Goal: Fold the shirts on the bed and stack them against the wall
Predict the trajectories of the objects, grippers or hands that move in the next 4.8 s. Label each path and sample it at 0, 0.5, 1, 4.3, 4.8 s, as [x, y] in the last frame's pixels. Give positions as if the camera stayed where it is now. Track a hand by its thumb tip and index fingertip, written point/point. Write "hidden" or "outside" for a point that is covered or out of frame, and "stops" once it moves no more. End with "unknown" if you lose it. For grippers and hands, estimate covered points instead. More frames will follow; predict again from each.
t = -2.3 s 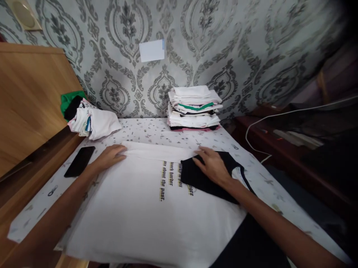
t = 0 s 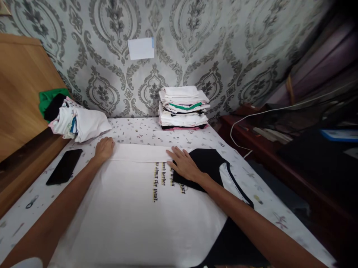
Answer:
white T-shirt with black sleeves: [159, 199] [152, 203] [147, 199] [159, 178] [164, 184]
left hand: [113, 143]/[113, 143] [129, 151]/[127, 143] [115, 178]/[119, 167] unknown
right hand: [168, 162]/[167, 151] [180, 159]/[181, 150] [282, 232]/[279, 233] [260, 211]/[263, 223] [285, 213]/[260, 215]

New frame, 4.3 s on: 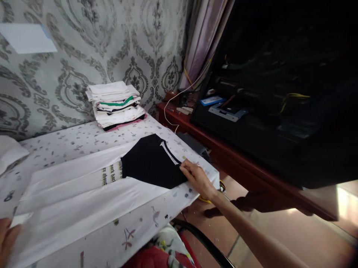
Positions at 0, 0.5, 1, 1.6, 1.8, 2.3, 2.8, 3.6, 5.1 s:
white T-shirt with black sleeves: [109, 182] [117, 185] [120, 182] [118, 182] [119, 183] [117, 180] [116, 182] [117, 181] [122, 175]
right hand: [180, 166]/[184, 173] [188, 160]/[182, 169] [185, 161]/[184, 167] [185, 173]/[180, 169] [184, 172]/[180, 169] [196, 159]/[190, 156] [189, 176]/[181, 167] [192, 168]/[184, 162] [131, 174]/[127, 165]

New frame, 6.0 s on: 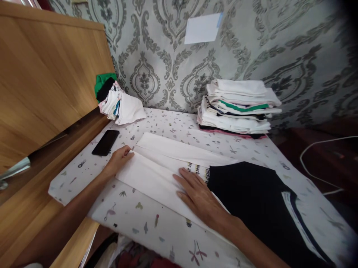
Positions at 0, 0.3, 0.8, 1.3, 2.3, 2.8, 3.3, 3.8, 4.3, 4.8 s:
white T-shirt with black sleeves: [204, 179] [204, 180] [201, 179] [200, 179] [203, 181] [199, 185] [195, 183] stops
left hand: [133, 152]/[130, 156] [131, 156]/[132, 155] [132, 156]/[133, 154] [141, 166]/[145, 161] [148, 174]/[150, 157] [141, 171]/[142, 153] [139, 171]/[141, 153] [137, 169]/[141, 153] [140, 170]/[141, 153] [142, 170]/[143, 152]
right hand: [179, 192]/[174, 177] [177, 192]/[172, 177] [187, 181]/[184, 180] [190, 175]/[190, 183] [177, 191]/[172, 175] [210, 190]/[209, 185] [226, 175]/[220, 167] [233, 181]/[232, 180] [247, 174]/[248, 175] [230, 175]/[226, 170]

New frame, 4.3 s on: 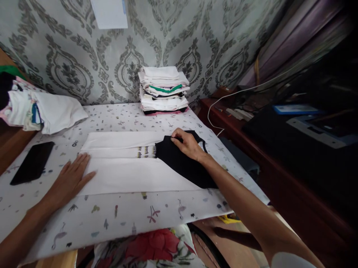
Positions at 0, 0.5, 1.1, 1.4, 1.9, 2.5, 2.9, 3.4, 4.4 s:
white T-shirt with black sleeves: [145, 160] [146, 161] [148, 158] [150, 161] [144, 160] [140, 158] [137, 157] [152, 159] [158, 159]
left hand: [91, 174]/[89, 156] [92, 172]/[90, 154] [170, 179]/[170, 157] [148, 159]/[146, 143] [80, 148]/[79, 141] [68, 179]/[61, 186] [65, 174]/[59, 180] [130, 184]/[136, 185] [117, 167]/[120, 168]
right hand: [172, 139]/[173, 139] [168, 144]/[166, 142] [182, 141]/[181, 135] [169, 148]/[166, 139] [150, 148]/[145, 141] [97, 139]/[95, 136] [94, 134]/[91, 130] [134, 130]/[131, 128] [140, 134]/[140, 133]

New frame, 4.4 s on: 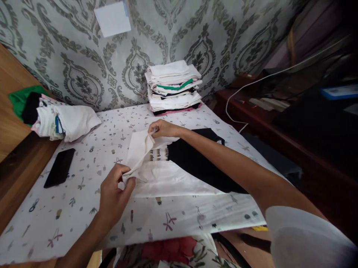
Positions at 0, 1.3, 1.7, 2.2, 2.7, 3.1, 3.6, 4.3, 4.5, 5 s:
white T-shirt with black sleeves: [171, 164] [173, 167] [174, 169] [175, 168] [176, 169] [175, 167] [176, 164] [177, 166] [180, 166] [180, 167]
left hand: [129, 174]/[132, 175] [148, 155]/[151, 156] [155, 134]/[159, 132] [156, 135]/[156, 136] [155, 133]/[156, 135] [155, 133]/[155, 134] [156, 135]/[157, 135] [156, 132]/[156, 134] [158, 129]/[160, 130] [156, 137]/[159, 133]
right hand: [150, 138]/[150, 137] [162, 142]/[165, 148] [160, 150]/[164, 149] [159, 146]/[161, 146] [162, 148]/[163, 147] [160, 144]/[162, 150] [161, 167]/[167, 173] [160, 165]/[164, 162] [166, 163]/[168, 160] [167, 151]/[164, 149]

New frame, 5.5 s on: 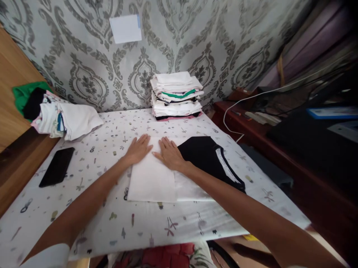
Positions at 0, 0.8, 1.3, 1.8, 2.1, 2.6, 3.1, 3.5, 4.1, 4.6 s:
white T-shirt with black sleeves: [179, 171] [180, 172] [195, 170] [255, 182] [244, 179] [253, 180] [235, 175] [227, 170] [233, 176] [233, 176]
left hand: [151, 146]/[151, 138] [141, 141]/[138, 138] [150, 134]/[150, 128] [205, 126]/[201, 123] [221, 131]/[217, 130] [228, 144]/[224, 136] [241, 193]/[234, 175] [257, 226]/[256, 195] outside/[275, 232] [210, 206]/[211, 181]
right hand: [153, 152]/[159, 141] [136, 203]/[133, 194] [155, 194]/[141, 188] [229, 191]/[231, 200] [244, 192]/[248, 194] [259, 202]/[251, 183] [207, 156]/[200, 149] [192, 132]/[190, 126] [180, 121]/[178, 121] [219, 181]/[212, 165]

